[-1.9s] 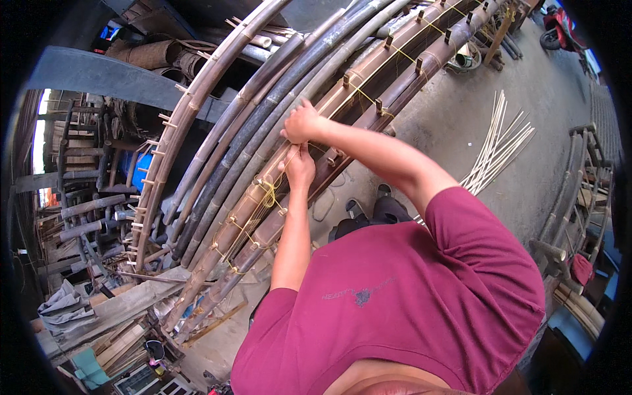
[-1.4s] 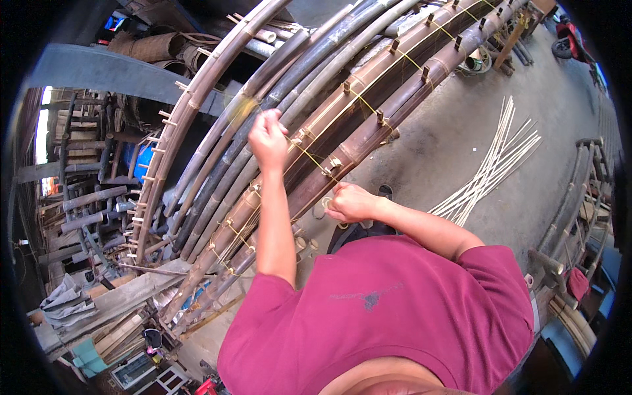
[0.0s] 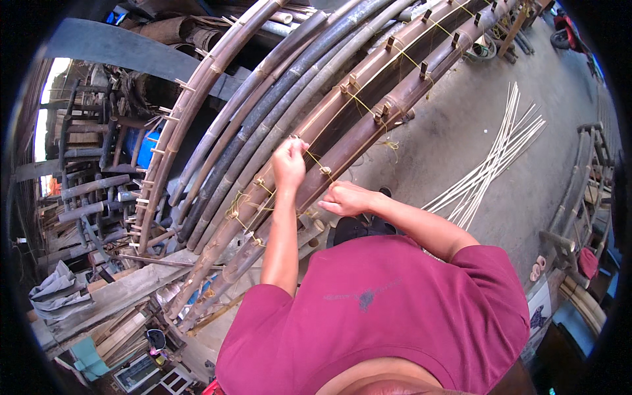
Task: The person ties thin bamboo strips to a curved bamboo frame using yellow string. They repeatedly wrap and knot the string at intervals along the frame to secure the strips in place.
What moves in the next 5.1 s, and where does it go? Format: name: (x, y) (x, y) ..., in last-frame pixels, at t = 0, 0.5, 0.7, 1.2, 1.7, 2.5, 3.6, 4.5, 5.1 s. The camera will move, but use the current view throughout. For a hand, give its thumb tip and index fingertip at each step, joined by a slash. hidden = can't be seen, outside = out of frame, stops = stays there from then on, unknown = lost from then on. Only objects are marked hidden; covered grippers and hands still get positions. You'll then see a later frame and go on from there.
thin bamboo strip: hidden hidden hidden hidden hidden hidden hidden (480, 175) (528, 171)
yellow string: (308, 154) (288, 130) (312, 145) (312, 145) (312, 145) (312, 145) (312, 145) hidden hidden
yellow string: (267, 190) (267, 190) (267, 190) (240, 215) (282, 202) (249, 215) (249, 215) hidden hidden
yellow string: (245, 226) (245, 226) (245, 226) (245, 226) (245, 226) (255, 239) (254, 228) hidden hidden
left hand: (296, 138)/(300, 140) (232, 114)/(237, 114) (156, 150)/(157, 149) (279, 189)/(277, 185) (266, 181)/(271, 181) (259, 226)/(256, 223) (241, 173)/(240, 171) (434, 227)/(436, 218) (441, 216)/(438, 210)
right hand: (325, 208)/(339, 207) (330, 218)/(322, 206) (315, 246)/(309, 235) (237, 193)/(248, 186) (290, 245)/(303, 243) (260, 230)/(258, 233) (276, 273)/(277, 268) (451, 194)/(450, 199) (491, 200)/(489, 203)

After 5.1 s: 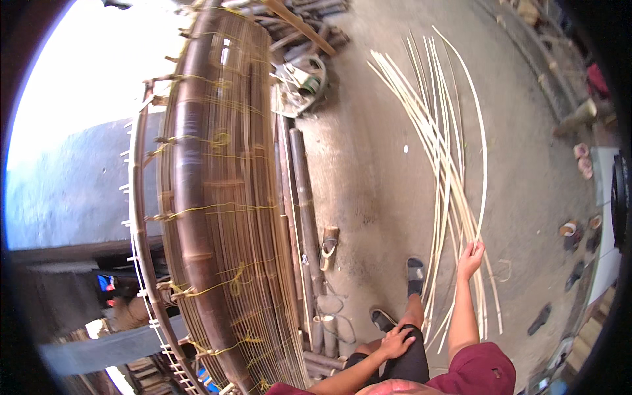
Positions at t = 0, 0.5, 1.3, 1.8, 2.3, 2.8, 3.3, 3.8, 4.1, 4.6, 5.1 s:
thin bamboo strip: (483, 138) (175, 185) (195, 220) (158, 52) (194, 46) (181, 88) (179, 86) (178, 82) (179, 82) (179, 82) (186, 61)
yellow string: hidden hidden hidden (188, 19) (188, 19) (170, 39) (171, 7) (181, 24) (203, 27) (199, 33) (199, 33)
left hand: (415, 338)/(413, 328) (260, 324)/(252, 304) (189, 345)/(194, 345) (168, 55)/(169, 57) (196, 39)/(197, 42) (204, 34)/(202, 40) (201, 34)/(203, 36) (200, 32)/(201, 34) (184, 32)/(189, 32) (202, 19)/(203, 24) (207, 8)/(208, 12)
right hand: (473, 241)/(475, 242) (228, 234)/(223, 234) (217, 295)/(226, 295) (229, 53)/(232, 62) (243, 10)/(244, 15) (182, 23)/(184, 23) (159, 4)/(170, 6) (174, 18)/(180, 21) (219, 11)/(228, 9) outside (187, 19)/(197, 16)

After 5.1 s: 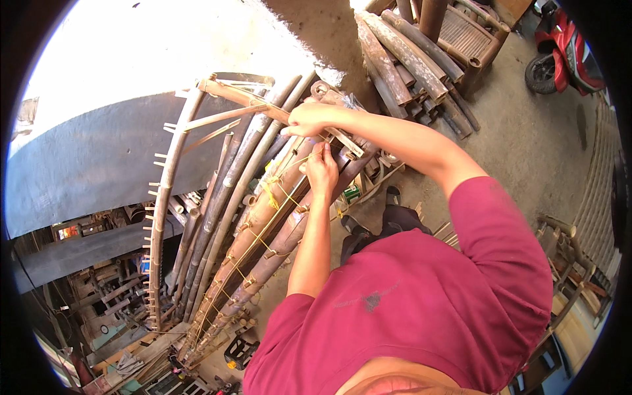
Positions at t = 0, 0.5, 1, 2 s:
thin bamboo strip: (261, 235) (256, 240) (255, 241) (240, 270)
yellow string: (318, 138) (313, 130) (297, 120) (311, 136)
left hand: (329, 145)/(328, 142) (327, 146)/(327, 146) (329, 147)/(331, 146) (274, 126)/(272, 126)
right hand: (293, 138)/(311, 133) (287, 120)/(295, 129) (271, 104)/(275, 105) (352, 213)/(349, 205)

